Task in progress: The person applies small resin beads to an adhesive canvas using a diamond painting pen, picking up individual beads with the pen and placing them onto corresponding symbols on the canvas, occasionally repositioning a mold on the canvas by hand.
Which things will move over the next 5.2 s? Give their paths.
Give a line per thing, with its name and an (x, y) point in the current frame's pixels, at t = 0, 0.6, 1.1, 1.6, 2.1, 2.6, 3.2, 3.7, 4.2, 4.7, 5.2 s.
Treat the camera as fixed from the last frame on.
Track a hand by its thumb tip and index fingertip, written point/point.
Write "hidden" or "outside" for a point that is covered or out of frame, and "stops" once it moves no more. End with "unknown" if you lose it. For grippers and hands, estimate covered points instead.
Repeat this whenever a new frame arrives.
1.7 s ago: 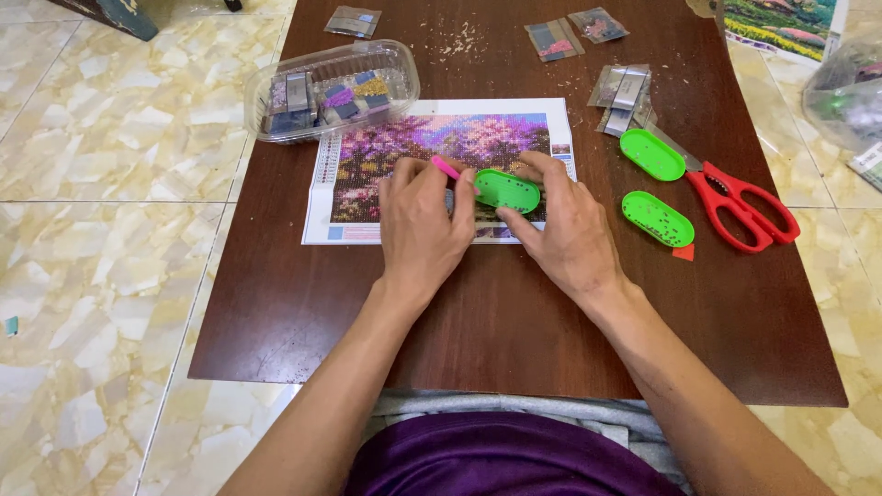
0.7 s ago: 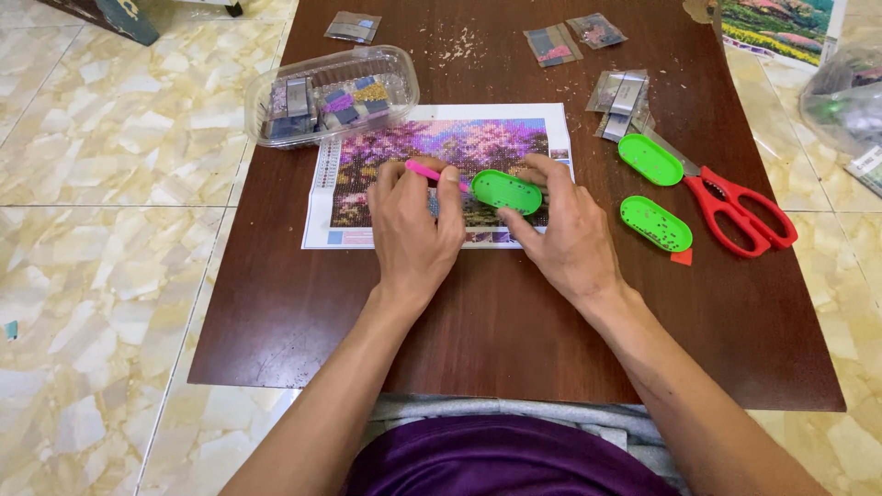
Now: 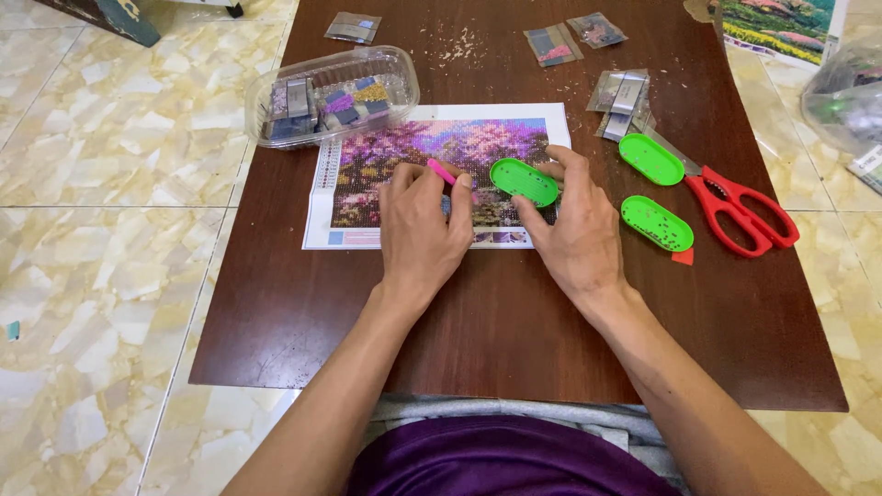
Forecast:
green oval tray with few beads: (524, 182) (523, 182) (523, 182) (523, 183) (523, 183) (510, 190) (511, 189) (502, 198) (501, 198) (508, 191) (515, 187)
right hand: (519, 203)/(549, 151) (517, 203)/(548, 151) (518, 203)/(549, 151) (519, 202)/(548, 152) (518, 202)/(548, 152) (508, 210)/(532, 156) (506, 209)/(536, 154) (503, 220)/(520, 166) (503, 220)/(518, 167) (505, 210)/(529, 155) (513, 207)/(539, 155)

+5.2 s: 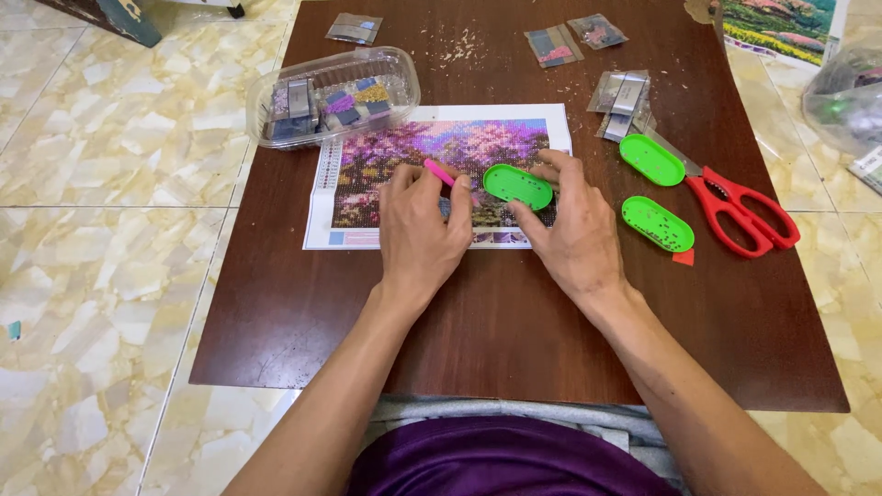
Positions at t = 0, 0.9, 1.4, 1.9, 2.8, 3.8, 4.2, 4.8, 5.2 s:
left hand: (460, 180)/(462, 189) (468, 184)/(463, 188) (465, 176)/(462, 187) (445, 170)/(448, 179) (457, 173)/(459, 181) (444, 170)/(452, 177) (458, 178)/(460, 189) (466, 183)/(463, 188) (468, 183)/(463, 189)
right hand: (514, 208)/(541, 156) (516, 208)/(542, 157) (515, 208)/(542, 156) (513, 208)/(538, 156) (504, 222)/(522, 167) (508, 213)/(531, 160) (517, 208)/(544, 155) stops

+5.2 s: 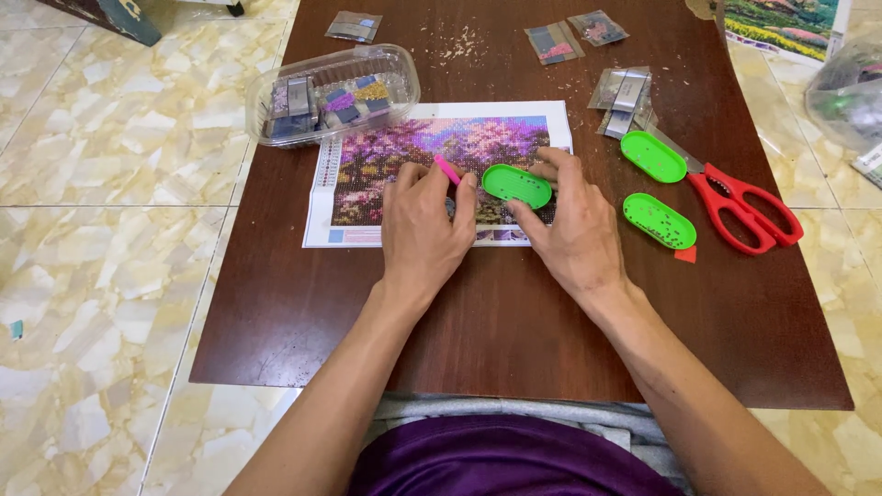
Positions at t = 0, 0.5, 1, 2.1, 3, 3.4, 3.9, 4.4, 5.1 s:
pink diamond painting pen: (453, 174) (444, 172) (452, 175) (391, 148) (392, 152) (396, 151) (435, 155) (458, 164) (488, 142)
green oval tray with few beads: (517, 186) (517, 186) (517, 186) (520, 175) (520, 181) (521, 182) (521, 182) (521, 182) (536, 160)
green oval tray with many dark beads: (659, 220) (659, 220) (659, 220) (659, 220) (659, 220) (659, 220) (660, 216) (629, 206) (565, 206)
left hand: (468, 180)/(463, 186) (457, 172)/(461, 182) (465, 178)/(465, 184) (397, 141)/(413, 155) (403, 145)/(414, 157) (406, 143)/(416, 157) (448, 150)/(444, 162) (470, 167)/(468, 174) (498, 140)/(500, 150)
right hand: (514, 208)/(541, 155) (515, 208)/(541, 155) (514, 207)/(541, 154) (517, 196)/(546, 139) (514, 203)/(540, 146) (603, 220)/(629, 152) (642, 238)/(662, 172) (615, 230)/(632, 158) (555, 232)/(560, 158)

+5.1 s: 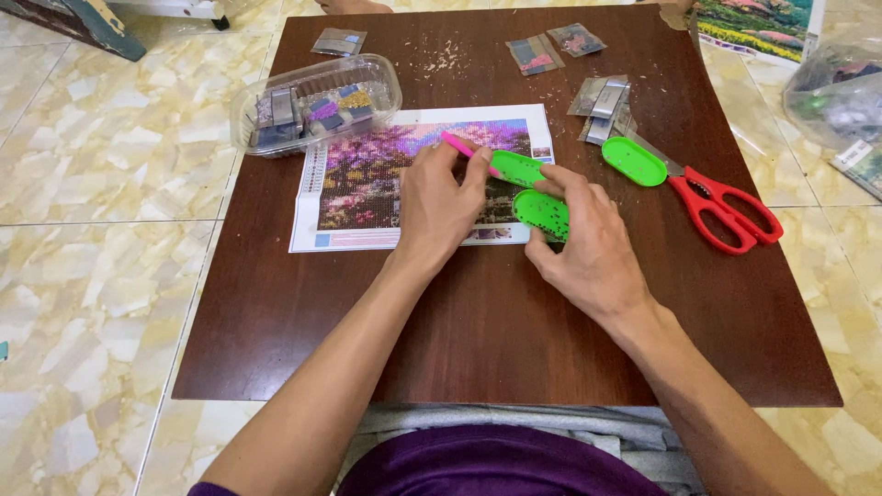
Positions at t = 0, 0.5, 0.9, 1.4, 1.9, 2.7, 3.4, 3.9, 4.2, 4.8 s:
pink diamond painting pen: (470, 153) (471, 187) (479, 193) (500, 206) (502, 207) (427, 182) (428, 188) (431, 190) stops
green oval tray with many dark beads: (546, 215) (532, 220) (532, 219) (528, 221) stops
left hand: (480, 150)/(483, 160) (488, 186)/(488, 196) (498, 192)/(494, 200) (519, 210)/(519, 206) (517, 211)/(517, 206) (436, 175)/(446, 182) (441, 189)/(441, 192) (448, 192)/(446, 193) (450, 191)/(450, 195) (453, 195)/(452, 199)
right hand: (539, 239)/(541, 167) (526, 241)/(535, 174) (525, 238)/(546, 175) (526, 244)/(541, 173) (526, 245)/(538, 173) (519, 239)/(541, 170) stops

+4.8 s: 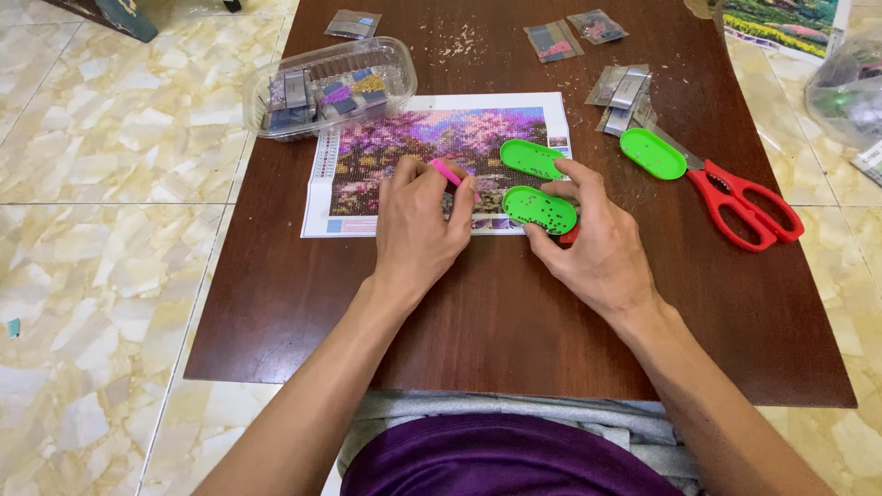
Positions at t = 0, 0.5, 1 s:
pink diamond painting pen: (453, 178) (453, 177) (432, 169)
left hand: (469, 182)/(467, 186) (472, 180)/(469, 186) (444, 168)/(453, 177)

